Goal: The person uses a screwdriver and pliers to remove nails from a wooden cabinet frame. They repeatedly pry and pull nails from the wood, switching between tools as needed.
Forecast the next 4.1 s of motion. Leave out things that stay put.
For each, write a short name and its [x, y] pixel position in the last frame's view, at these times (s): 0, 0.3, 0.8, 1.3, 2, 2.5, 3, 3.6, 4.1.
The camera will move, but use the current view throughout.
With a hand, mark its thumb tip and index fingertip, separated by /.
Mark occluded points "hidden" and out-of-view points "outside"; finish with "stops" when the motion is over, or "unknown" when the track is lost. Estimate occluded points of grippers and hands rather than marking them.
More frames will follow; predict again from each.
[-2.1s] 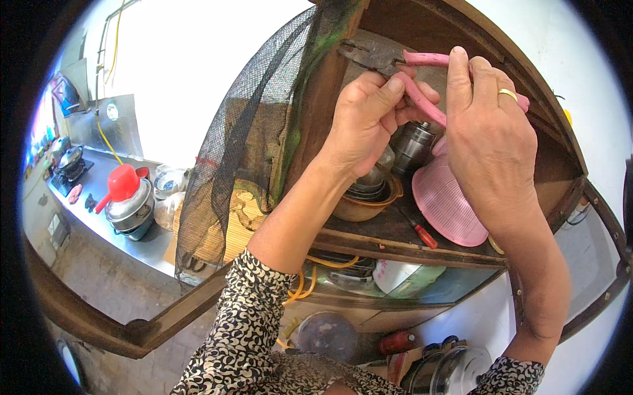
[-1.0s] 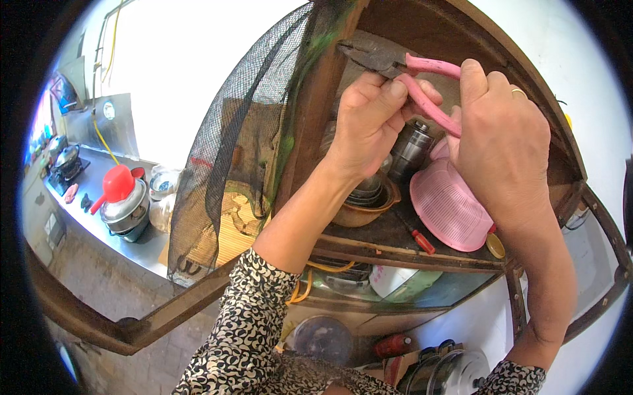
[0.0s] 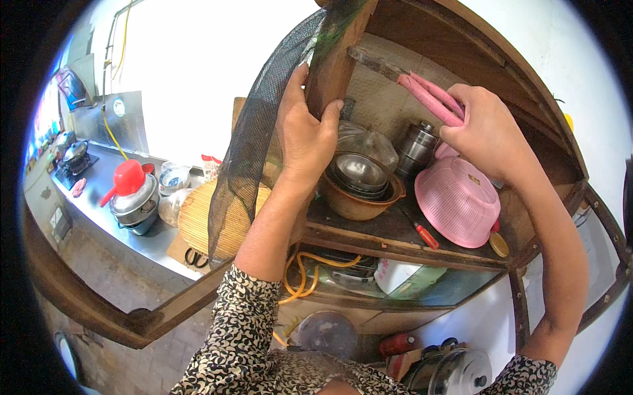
pink-handled pliers: [415, 86] [420, 142] [430, 141] [416, 117] [422, 93] [417, 74] [416, 71] [416, 73] [420, 75]
left hand: [342, 102]/[306, 69] [341, 104]/[310, 68] [332, 114]/[316, 81] [405, 128]/[397, 116] [419, 105]/[421, 102] [418, 87]/[424, 86] [423, 83]/[425, 82] [417, 73]/[426, 51] [344, 105]/[336, 78]
right hand: [453, 127]/[458, 112] [455, 189]/[454, 179] [441, 180]/[442, 195] [428, 150]/[420, 160] [455, 109]/[457, 88] [459, 84]/[459, 57] [472, 94]/[471, 50] [474, 101]/[468, 57] [473, 103]/[469, 70]

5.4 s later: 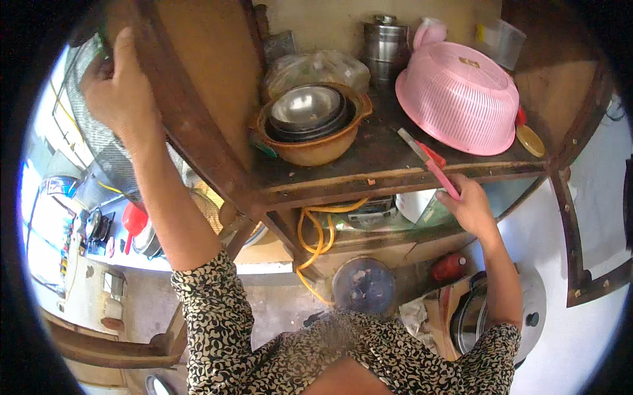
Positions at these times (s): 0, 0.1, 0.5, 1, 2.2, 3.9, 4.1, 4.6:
pink-handled pliers: [432, 166] [431, 168] [398, 151] [382, 146] [380, 151] stops
red-handled screwdriver: [423, 148] [423, 148] [423, 148] [423, 148] [203, 85] [178, 118] [183, 112] [188, 81]
left hand: [136, 31]/[114, 54] [137, 32]/[116, 55] [145, 39]/[111, 59] [149, 49]/[111, 60] [146, 66]/[128, 63] [139, 79]/[123, 72] stops
right hand: [438, 196]/[446, 182] [441, 192]/[450, 175] [408, 169]/[421, 151] [378, 153]/[389, 143] [230, 111]/[213, 66] [184, 125]/[179, 144] [181, 123]/[184, 133] [190, 92]/[189, 105]

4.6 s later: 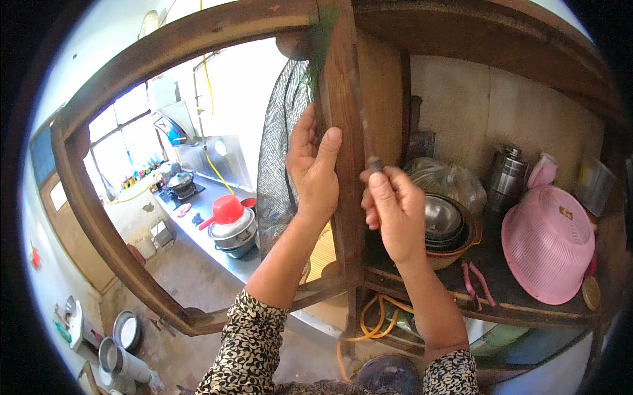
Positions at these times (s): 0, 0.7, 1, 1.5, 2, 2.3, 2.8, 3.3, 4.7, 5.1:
red-handled screwdriver: [373, 161] [368, 100] [362, 103] [376, 103] [357, 98] [353, 95] [318, 112] [301, 103] [288, 110] [293, 69]
dark mesh screen: [276, 158] [276, 158] [286, 188] [255, 154] [254, 161] [256, 164] [255, 170] [248, 174] [242, 177] [247, 168]
left hand: [333, 129]/[313, 107] [320, 74]/[302, 42] [306, 55]/[298, 47] [293, 23]/[295, 14] outside/[278, 9] outside/[278, 9] [296, 0]/[281, 11] [298, 3]/[285, 11] outside/[281, 16] outside/[290, 9]
right hand: [374, 173]/[362, 177] [368, 104]/[358, 120] [363, 97]/[347, 119] [376, 118]/[382, 132] [354, 116]/[355, 132] [347, 107]/[346, 127] [310, 111]/[298, 130] [303, 87]/[282, 115] [288, 91]/[268, 115] [293, 54]/[273, 75]

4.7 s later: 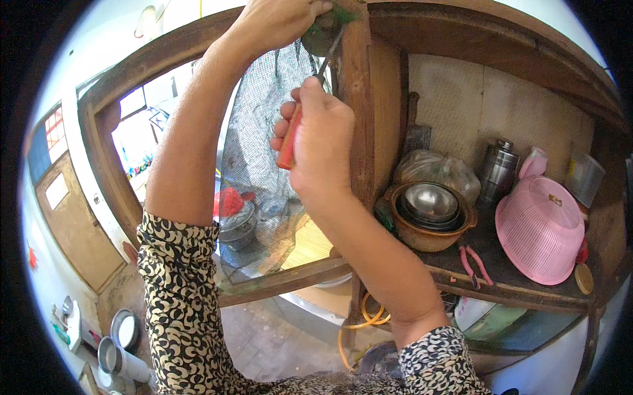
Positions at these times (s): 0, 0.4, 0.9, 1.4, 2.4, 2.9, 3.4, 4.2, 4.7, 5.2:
pink-handled pliers: [471, 260] [471, 260] [471, 260] [471, 260] [471, 260] [471, 260] [471, 260] [468, 254] [497, 259] [445, 109]
red-handled screwdriver: [310, 96] [312, 61] [378, 111] [377, 94] [404, 25] [505, 228] [492, 258] hidden hidden [485, 255]
dark mesh screen: [259, 158] [265, 148] [286, 152] [285, 153] [287, 145] hidden hidden [241, 159] stops
left hand: outside/[301, 12] outside/[309, 6] [338, 14]/[329, 17] [319, 19]/[322, 13] [314, 12]/[318, 10] unknown
right hand: [311, 79]/[291, 99] [314, 47]/[293, 65] [374, 112]/[360, 129] [380, 87]/[370, 110] [414, 22]/[395, 55] [500, 237]/[503, 243] [488, 263]/[494, 260] [469, 262]/[478, 258] [512, 257]/[504, 266] [500, 145]/[494, 153]

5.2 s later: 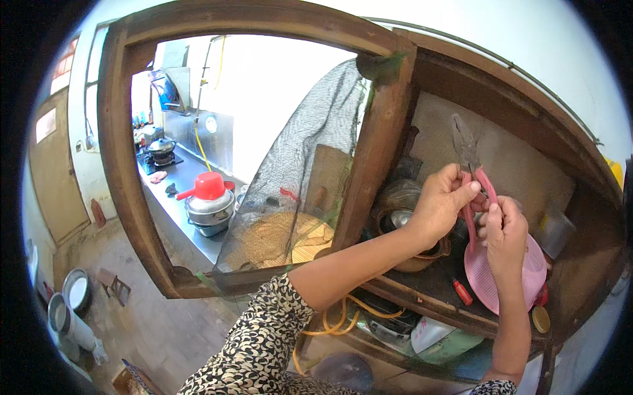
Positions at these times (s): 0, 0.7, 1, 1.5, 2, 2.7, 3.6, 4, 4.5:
pink-handled pliers: [474, 178] [462, 94] [471, 88] [463, 66] [449, 57] [444, 59] [445, 63] [455, 71] [456, 74]
left hand: [474, 181]/[474, 185] [451, 83]/[475, 89] [454, 77]/[477, 87] [443, 58]/[467, 64] [432, 55]/[457, 58] [425, 54]/[454, 57] [387, 137]/[356, 116] [388, 140]/[362, 117] [389, 141]/[363, 119]
right hand: [493, 202]/[486, 206] [487, 141]/[482, 80] [498, 131]/[498, 97] [502, 86]/[499, 62] [483, 76]/[487, 66] [488, 71]/[473, 41] [466, 75]/[482, 67] [498, 92]/[488, 70] [489, 101]/[483, 78]

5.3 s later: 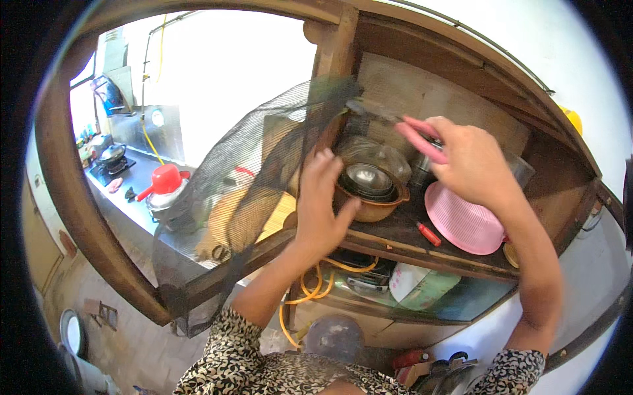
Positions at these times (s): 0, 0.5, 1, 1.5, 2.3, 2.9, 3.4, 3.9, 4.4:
pink-handled pliers: [409, 127] [277, 129] [162, 164] [181, 171] [289, 226] [337, 221] [374, 217] [396, 193] [383, 25]
dark mesh screen: [242, 188] [182, 198] [204, 197] [106, 208] [162, 341] stops
left hand: [354, 204]/[340, 164] [163, 390]/[163, 381] [125, 229]/[120, 206] [67, 206]/[69, 206] [111, 341]/[108, 337] [184, 377]/[186, 359] [273, 75]/[276, 37] [280, 29]/outside [286, 44]/[261, 8]
right hand: [439, 156]/[433, 132] [308, 149]/[301, 133] [175, 185]/[174, 172] [195, 171]/[198, 166] [291, 251]/[295, 227] [332, 258]/[332, 227] [358, 244]/[350, 230] [392, 214]/[371, 211] [381, 44]/[375, 56]

